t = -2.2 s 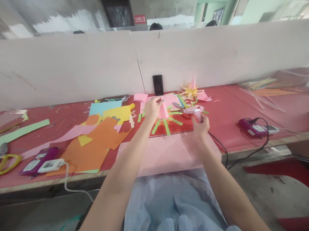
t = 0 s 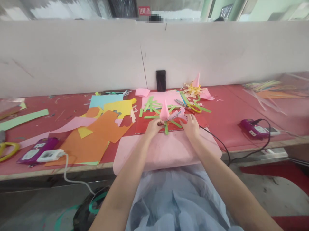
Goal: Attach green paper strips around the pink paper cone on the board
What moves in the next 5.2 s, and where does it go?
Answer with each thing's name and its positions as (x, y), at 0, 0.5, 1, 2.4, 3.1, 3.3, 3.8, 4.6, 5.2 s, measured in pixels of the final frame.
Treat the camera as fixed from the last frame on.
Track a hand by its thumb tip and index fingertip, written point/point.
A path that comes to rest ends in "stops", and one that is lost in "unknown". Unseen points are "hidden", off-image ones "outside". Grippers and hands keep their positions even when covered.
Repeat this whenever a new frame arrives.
pink hot glue gun: (179, 114) (179, 114) (179, 113) (187, 112) (188, 111) (189, 111) (188, 111) (188, 111) (191, 111)
left hand: (165, 127)/(164, 126) (165, 127)/(165, 126) (165, 127)/(165, 126) (164, 126)/(165, 123) (165, 124)/(166, 122) (164, 123)/(164, 121) (171, 130)/(167, 122) (165, 122)/(165, 122) (165, 104)/(164, 105)
right hand: (182, 119)/(183, 115) (182, 119)/(183, 115) (182, 119)/(183, 115) (187, 118)/(191, 114) (188, 117)/(194, 113) stops

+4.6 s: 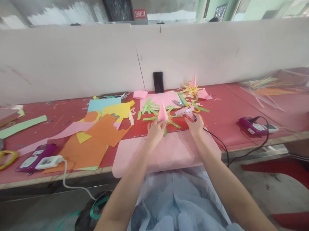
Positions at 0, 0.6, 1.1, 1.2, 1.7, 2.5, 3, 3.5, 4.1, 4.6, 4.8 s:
pink hot glue gun: (186, 112) (189, 111) (189, 111) (189, 111) (181, 113) (182, 114) (176, 114) (176, 115) (176, 115) (180, 114) (184, 113)
left hand: (164, 123)/(164, 124) (163, 106)/(162, 106) (161, 106)/(162, 104) (161, 108)/(161, 102) (161, 125)/(160, 122) (161, 127)/(162, 125) (159, 130)/(162, 128) (158, 130)/(162, 128) (159, 130)/(161, 128) (161, 129)/(162, 127) (161, 128)/(162, 123)
right hand: (186, 117)/(191, 114) (188, 116)/(193, 114) (188, 117)/(193, 113) (188, 117)/(193, 113) (182, 119)/(185, 115) (184, 119)/(187, 115) (179, 120)/(180, 117) (179, 120)/(180, 116) (180, 121)/(180, 116) (182, 119)/(185, 115) (184, 119)/(189, 114)

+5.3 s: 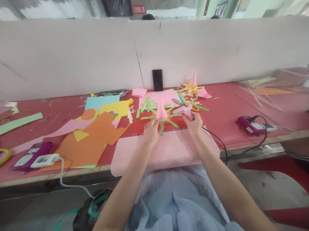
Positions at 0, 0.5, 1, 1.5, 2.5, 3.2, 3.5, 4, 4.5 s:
left hand: (162, 127)/(161, 121) (168, 130)/(163, 123) (169, 129)/(163, 123) (162, 108)/(160, 103) (162, 106)/(160, 104) (160, 106)/(158, 100) (161, 120)/(161, 120) (162, 123)/(161, 120) (162, 123)/(163, 122)

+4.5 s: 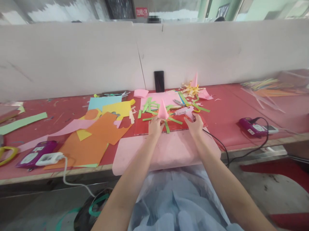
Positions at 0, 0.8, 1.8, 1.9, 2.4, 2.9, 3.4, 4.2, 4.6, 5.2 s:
pink hot glue gun: (186, 112) (186, 111) (178, 113) (178, 113) (178, 113) (179, 114) (184, 112) (186, 112) (186, 112) (191, 110)
left hand: (164, 123)/(164, 122) (165, 125)/(165, 120) (163, 124)/(164, 118) (163, 125)/(164, 119) (163, 125)/(164, 119) (163, 125)/(164, 119) (163, 123)/(164, 120) (164, 122)/(164, 121) (164, 122)/(164, 121) (162, 102)/(160, 100)
right hand: (186, 117)/(190, 114) (186, 117)/(190, 114) (181, 118)/(183, 114) (181, 118)/(183, 114) (182, 118)/(182, 114) (183, 118)/(183, 114) (187, 118)/(189, 114) (188, 118)/(191, 114) (187, 118)/(191, 114) (190, 116)/(195, 113)

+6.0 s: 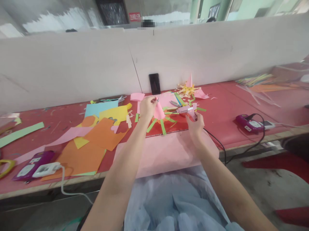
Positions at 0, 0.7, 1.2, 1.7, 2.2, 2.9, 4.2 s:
pink hot glue gun: (189, 110) (188, 110) (188, 110) (188, 110) (185, 111) (179, 116) (175, 115)
left hand: (157, 100)/(158, 100) (156, 120)/(156, 118) (166, 124)/(169, 125) (163, 122)/(166, 119) (161, 124)/(160, 121) (163, 126)/(161, 122) (162, 128)/(163, 127)
right hand: (188, 116)/(193, 112) (187, 116)/(192, 112) (187, 116)/(193, 112) (187, 116)/(192, 112) (185, 116)/(189, 112) (181, 121)/(184, 117) (179, 119)/(180, 115)

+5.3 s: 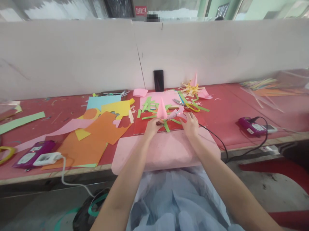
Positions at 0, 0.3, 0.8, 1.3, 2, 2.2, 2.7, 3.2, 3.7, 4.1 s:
pink hot glue gun: (178, 114) (177, 114) (185, 112) stops
left hand: (163, 126)/(164, 124) (163, 126)/(164, 124) (162, 121)/(163, 117) (164, 123)/(164, 121) (169, 126)/(166, 121) (169, 127)/(166, 121) (172, 127)/(166, 120) (172, 127)/(166, 118) (170, 126)/(165, 117) (171, 127)/(166, 120)
right hand: (182, 117)/(182, 113) (181, 118)/(182, 114) (186, 117)/(190, 113) stops

